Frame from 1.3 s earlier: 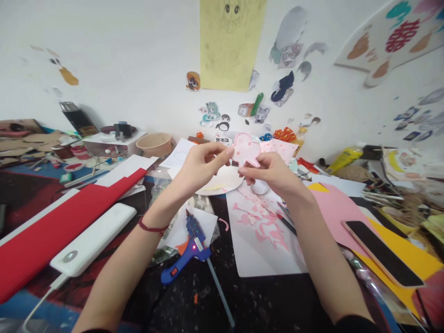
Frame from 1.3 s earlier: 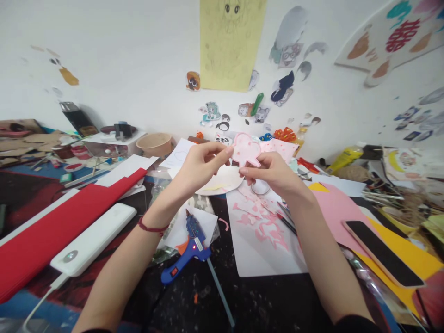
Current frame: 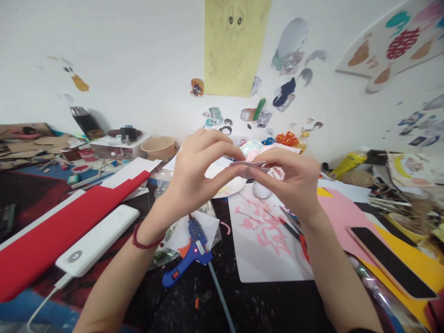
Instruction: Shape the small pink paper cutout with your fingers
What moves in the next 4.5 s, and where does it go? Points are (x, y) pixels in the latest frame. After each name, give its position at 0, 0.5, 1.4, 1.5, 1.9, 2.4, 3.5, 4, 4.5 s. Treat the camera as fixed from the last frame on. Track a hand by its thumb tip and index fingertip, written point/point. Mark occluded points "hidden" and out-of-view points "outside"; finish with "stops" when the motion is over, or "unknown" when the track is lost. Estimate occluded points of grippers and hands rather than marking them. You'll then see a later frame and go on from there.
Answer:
small pink flower-shaped paper cutout: (248, 166) (249, 172) (252, 163) (255, 158) (257, 155) (255, 162) (257, 167) (260, 168) (259, 171)
left hand: (248, 166)/(243, 163) (251, 166)/(245, 162) (246, 177)/(255, 187) (240, 171)/(256, 175) (242, 156)/(237, 172) (247, 170)/(240, 177) (245, 164)/(244, 170) stops
right hand: (249, 170)/(250, 168) (251, 167)/(254, 171) (254, 173)/(264, 186) (256, 168)/(262, 181) (256, 161)/(265, 177) (248, 167)/(255, 172) (246, 170)/(251, 168) (247, 169)/(254, 170) (250, 166)/(252, 167)

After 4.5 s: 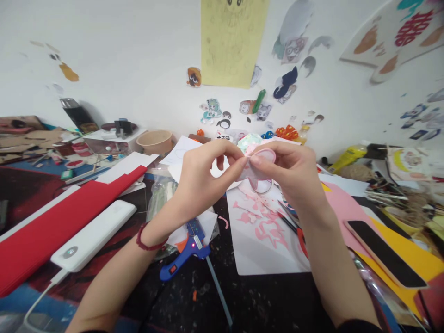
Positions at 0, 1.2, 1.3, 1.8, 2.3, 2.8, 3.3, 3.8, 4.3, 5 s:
left hand: (244, 160)/(243, 166) (245, 161)/(243, 167) (245, 160)/(243, 167) (243, 162)/(243, 168) (246, 161)/(244, 168) (255, 167)/(250, 174) (248, 164)/(245, 170) stops
right hand: (248, 159)/(250, 161) (266, 154)/(266, 150) (268, 155)/(269, 152) (263, 156)/(260, 155) (264, 162)/(263, 158) (259, 164)/(261, 167) (267, 157)/(266, 146) (278, 150)/(268, 145) (253, 161)/(253, 160) (265, 155)/(263, 156)

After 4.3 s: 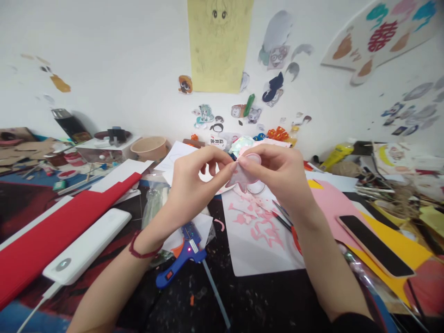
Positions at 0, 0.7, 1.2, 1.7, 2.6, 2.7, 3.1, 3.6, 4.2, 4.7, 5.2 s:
small pink flower-shaped paper cutout: (245, 170) (246, 171) (245, 169) (239, 161) (237, 160) stops
left hand: (234, 165)/(232, 170) (235, 165)/(231, 170) (234, 161)/(228, 168) (226, 156)/(222, 159) (226, 154)/(221, 157) (225, 154)/(221, 157) stops
right hand: (239, 164)/(239, 163) (249, 158)/(247, 159) (255, 160)/(250, 153) (254, 163)/(252, 168) (249, 172)/(253, 175) (249, 172)/(253, 174) (249, 172)/(253, 175) (251, 177)/(252, 172) (238, 189)/(239, 187) (238, 185)/(242, 188) (238, 184)/(241, 185)

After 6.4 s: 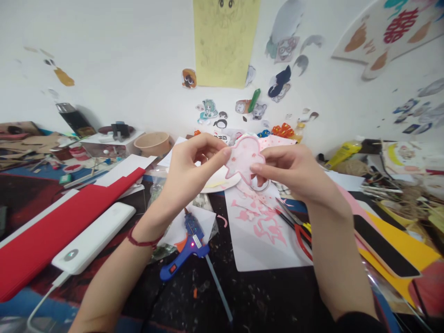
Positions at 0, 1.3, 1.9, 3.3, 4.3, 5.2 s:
left hand: (235, 151)/(229, 155) (237, 164)/(231, 169) (234, 160)/(233, 161) (235, 152)/(235, 156) (239, 154)/(238, 160) (242, 156)/(238, 160)
right hand: (248, 170)/(254, 179) (238, 160)/(245, 162) (237, 158)/(237, 157) (245, 155)/(247, 159) (239, 159)/(243, 162) (241, 158)/(245, 160)

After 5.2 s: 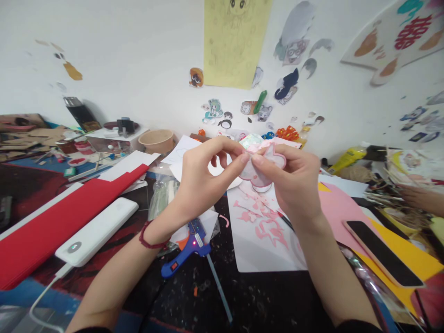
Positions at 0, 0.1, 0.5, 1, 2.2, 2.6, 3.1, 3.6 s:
small pink flower-shaped paper cutout: (262, 165) (261, 165) (262, 168) (265, 168) (266, 168) (271, 166) (272, 165) (275, 161)
left hand: (251, 156)/(247, 160) (250, 155)/(247, 161) (249, 157)/(247, 163) (251, 159)/(249, 160) (243, 153)/(248, 154) (242, 159)/(256, 153) (242, 168)/(259, 162) (246, 164)/(269, 159)
right hand: (250, 158)/(254, 160) (251, 157)/(254, 161) (247, 164)/(251, 170) (250, 163)/(254, 170) (249, 161)/(254, 168) (254, 160)/(257, 164) stops

